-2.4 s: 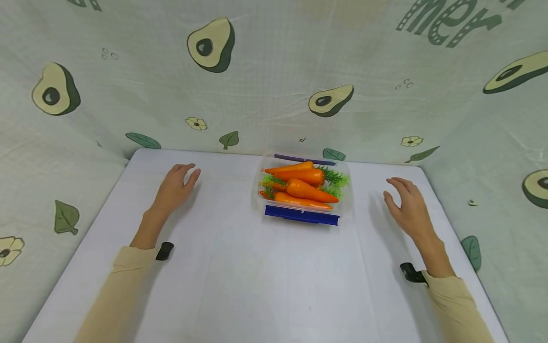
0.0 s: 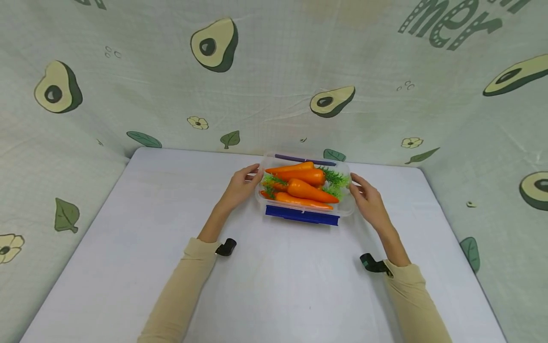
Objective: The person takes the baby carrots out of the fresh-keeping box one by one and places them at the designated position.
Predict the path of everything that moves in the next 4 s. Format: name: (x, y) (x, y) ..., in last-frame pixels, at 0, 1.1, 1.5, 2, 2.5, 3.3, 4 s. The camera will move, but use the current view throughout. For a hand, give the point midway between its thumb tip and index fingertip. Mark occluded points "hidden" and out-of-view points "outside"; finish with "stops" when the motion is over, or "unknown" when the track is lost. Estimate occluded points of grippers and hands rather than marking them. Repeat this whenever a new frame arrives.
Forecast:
clear plastic box with blue latches: (304, 190) (304, 190) (303, 192) (300, 194) (295, 197) (284, 201) (276, 205)
orange carrot with green leaves: (305, 177) (304, 178) (303, 179) (299, 181) (294, 183) (284, 188) (276, 192)
orange carrot with green leaves: (310, 192) (310, 193) (309, 195) (305, 197) (300, 200) (289, 204) (281, 209)
orange carrot with green leaves: (300, 202) (299, 202) (298, 204) (295, 207) (291, 210) (280, 216) (272, 221)
left hand: (262, 169) (262, 170) (260, 172) (257, 174) (251, 177) (238, 183) (228, 189)
right hand: (354, 180) (355, 181) (353, 183) (350, 185) (344, 187) (334, 190) (326, 193)

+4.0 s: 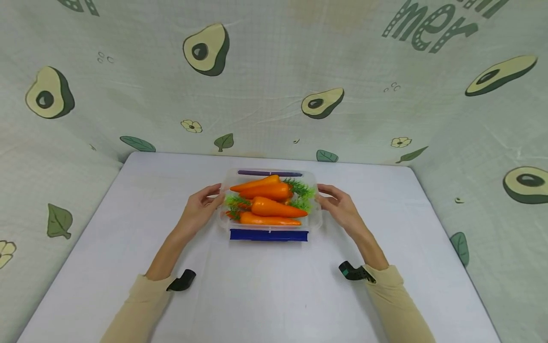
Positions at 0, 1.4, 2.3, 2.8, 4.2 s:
right hand: (319, 192) (316, 193) (296, 183) (278, 188) (273, 197)

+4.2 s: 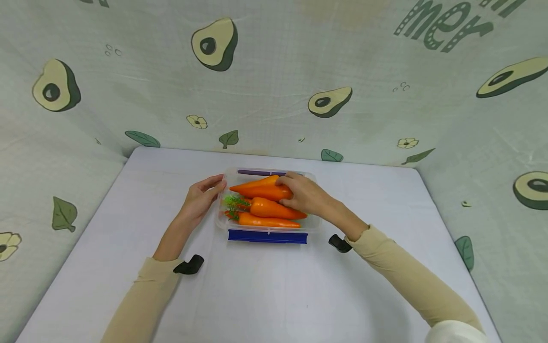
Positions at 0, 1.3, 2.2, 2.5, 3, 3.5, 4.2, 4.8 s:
orange carrot with green leaves: (270, 192) (306, 175) (336, 169) (337, 173) (336, 177) (332, 180) (331, 179) (330, 173)
right hand: (278, 195) (316, 186) (343, 182) (345, 184) (343, 186) (342, 190) (341, 191) (342, 186)

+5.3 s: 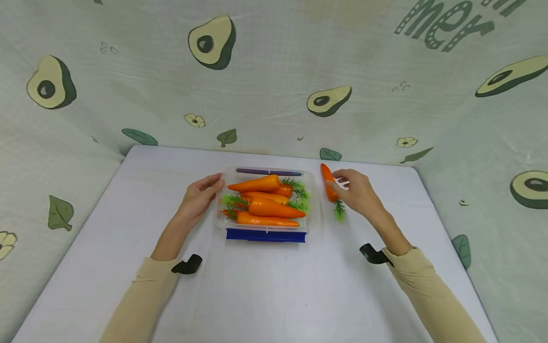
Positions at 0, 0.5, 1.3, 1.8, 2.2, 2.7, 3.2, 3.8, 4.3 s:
orange carrot with green leaves: (272, 209) (272, 209) (272, 209) (272, 209) (271, 207) (273, 200) (290, 189) (316, 185) (334, 187)
right hand: (334, 181) (306, 184) (270, 199) (261, 206) (262, 207) (267, 199) (281, 184) (314, 173) (336, 174)

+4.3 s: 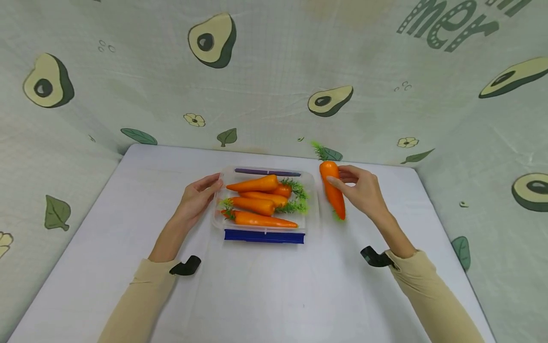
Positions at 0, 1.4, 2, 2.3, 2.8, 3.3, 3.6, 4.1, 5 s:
orange carrot with green leaves: (333, 188) (350, 192) (346, 194) stops
right hand: (336, 175) (358, 182) (354, 187) (353, 188) (359, 185) (354, 182) (346, 182) (320, 187) (278, 197)

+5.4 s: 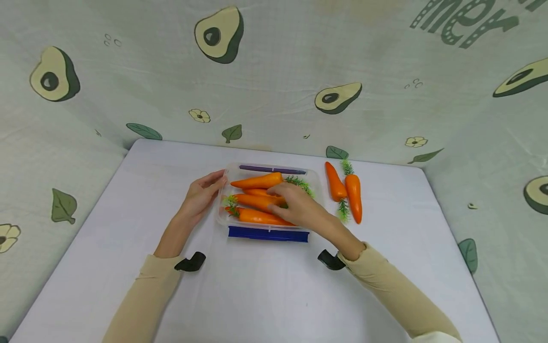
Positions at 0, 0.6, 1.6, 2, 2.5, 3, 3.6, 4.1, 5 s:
orange carrot with green leaves: (265, 218) (265, 218) (255, 216) (256, 215) (266, 211) (281, 201) (304, 188) (327, 190) (356, 196)
right hand: (266, 203) (251, 215) (244, 218) (246, 216) (253, 209) (266, 190) (298, 168) (326, 168) (363, 175)

